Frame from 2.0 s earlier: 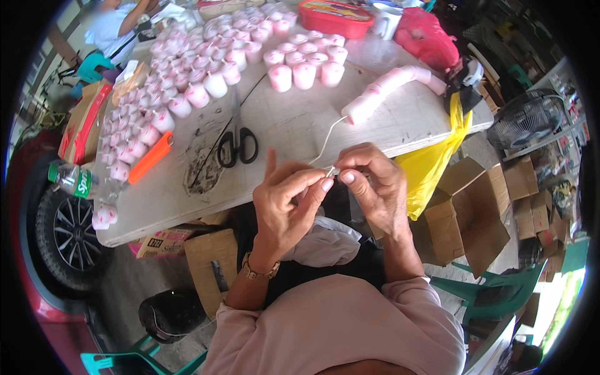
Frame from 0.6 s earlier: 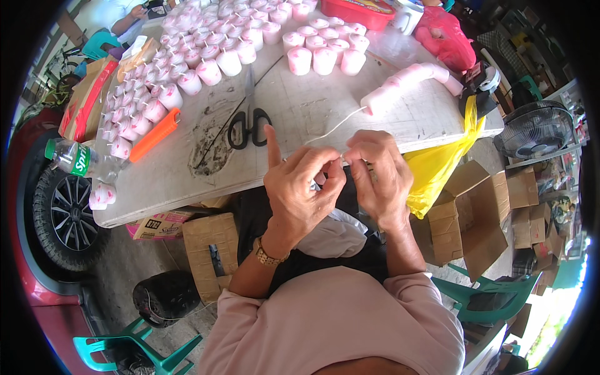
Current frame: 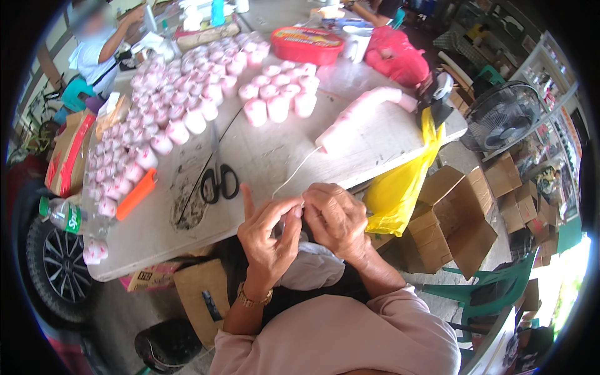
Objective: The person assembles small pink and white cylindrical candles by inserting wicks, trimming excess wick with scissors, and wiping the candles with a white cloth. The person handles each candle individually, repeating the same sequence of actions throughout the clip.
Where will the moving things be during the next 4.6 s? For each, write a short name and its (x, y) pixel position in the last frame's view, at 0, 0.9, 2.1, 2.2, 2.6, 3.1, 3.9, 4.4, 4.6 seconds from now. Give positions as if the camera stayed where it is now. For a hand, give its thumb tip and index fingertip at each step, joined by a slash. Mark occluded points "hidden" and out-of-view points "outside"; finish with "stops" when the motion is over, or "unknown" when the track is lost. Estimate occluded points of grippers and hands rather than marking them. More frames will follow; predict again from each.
white wick string: (284, 184) (312, 189) (312, 189) (312, 190) (308, 194) (305, 209) (296, 205) (294, 210) (295, 210)
left hand: (298, 207)/(299, 204) (302, 211)/(305, 197) (304, 210)/(304, 190) (304, 210)/(305, 191) (298, 218)/(297, 202) (287, 221)/(291, 205) (288, 225)/(285, 219) stops
right hand: (308, 201)/(308, 195) (313, 198)/(313, 194) (315, 204)/(315, 197) (315, 203)/(315, 197) (313, 210)/(308, 203) (309, 213)/(306, 208) (297, 218)/(297, 211) stops

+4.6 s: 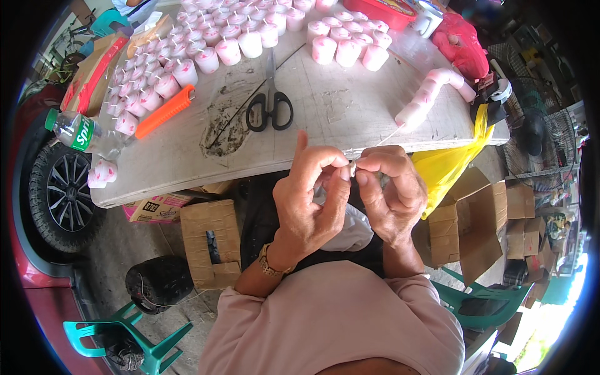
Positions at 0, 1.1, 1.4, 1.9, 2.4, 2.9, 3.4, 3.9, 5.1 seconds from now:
white wick string: (358, 157) (362, 151) (354, 165) (366, 164) (352, 163) (390, 141) (380, 148) (366, 157) (368, 148)
left hand: (344, 170)/(340, 163) (351, 172)/(354, 167) (337, 169)/(342, 167) (335, 169)/(338, 167) (328, 174)/(327, 168) (336, 166)/(345, 158) (354, 176)/(353, 171) (352, 168)/(349, 167) (343, 165)/(347, 159)
right hand: (357, 170)/(363, 161) (372, 176)/(370, 167) (371, 171)/(367, 161) (380, 165)/(387, 144) (361, 165)/(362, 156) (350, 171)/(354, 165) (366, 170)/(364, 174) (360, 168)/(365, 160) (369, 164)/(376, 158)

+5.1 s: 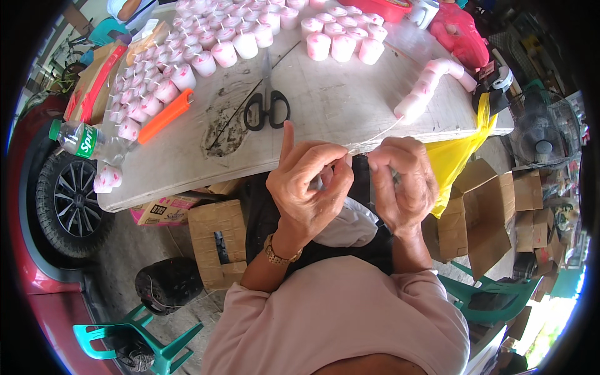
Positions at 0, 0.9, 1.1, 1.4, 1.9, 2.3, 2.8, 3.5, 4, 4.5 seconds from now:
white wick string: (366, 142) (377, 146) (382, 145) (388, 142) (371, 151) (369, 136) (306, 134) (331, 106) (349, 115) (358, 115)
small pink and white candle: (407, 111) (407, 111) (407, 111) (407, 111) (407, 111) (407, 111) (417, 98) (270, 119) (287, 121) (302, 133)
white cloth: (350, 225) (350, 225) (350, 225) (350, 225) (350, 225) (350, 225) (350, 225) (321, 217) (390, 213) (364, 210)
left hand: (342, 160)/(345, 154) (345, 180)/(364, 152) (346, 184)/(377, 148) (341, 180)/(376, 146) (349, 158)/(354, 152) (333, 153)/(346, 144) (407, 126)/(413, 100) (287, 120)/(280, 98) (302, 121)/(296, 101) (317, 133)/(316, 110)
right hand: (368, 158)/(373, 151) (372, 161)/(375, 155) (381, 159)/(385, 153) (387, 153)/(393, 147) (376, 163)/(384, 144) (382, 156)/(388, 148) (431, 117)/(427, 113) (346, 190)/(346, 187) (361, 226)/(348, 223) (349, 209)/(340, 195)

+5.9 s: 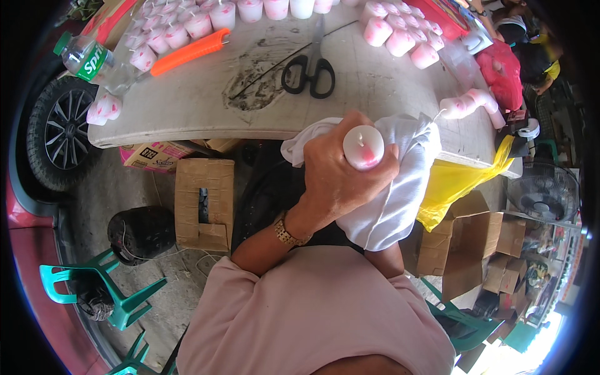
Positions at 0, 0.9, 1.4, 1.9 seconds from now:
white wick string: (412, 142) (417, 127) (408, 143) (388, 117)
small pink and white candle: (363, 147) (359, 152) (337, 124) (280, 106)
white cloth: (392, 183) (396, 175) (395, 188) (385, 206)
left hand: (387, 152)/(371, 145) (379, 167)/(367, 158) (378, 136)/(360, 125) (308, 95)/(301, 84)
right hand: (365, 160)/(366, 138) (381, 154)/(379, 135) (363, 184)/(361, 168) (438, 182)/(440, 171)

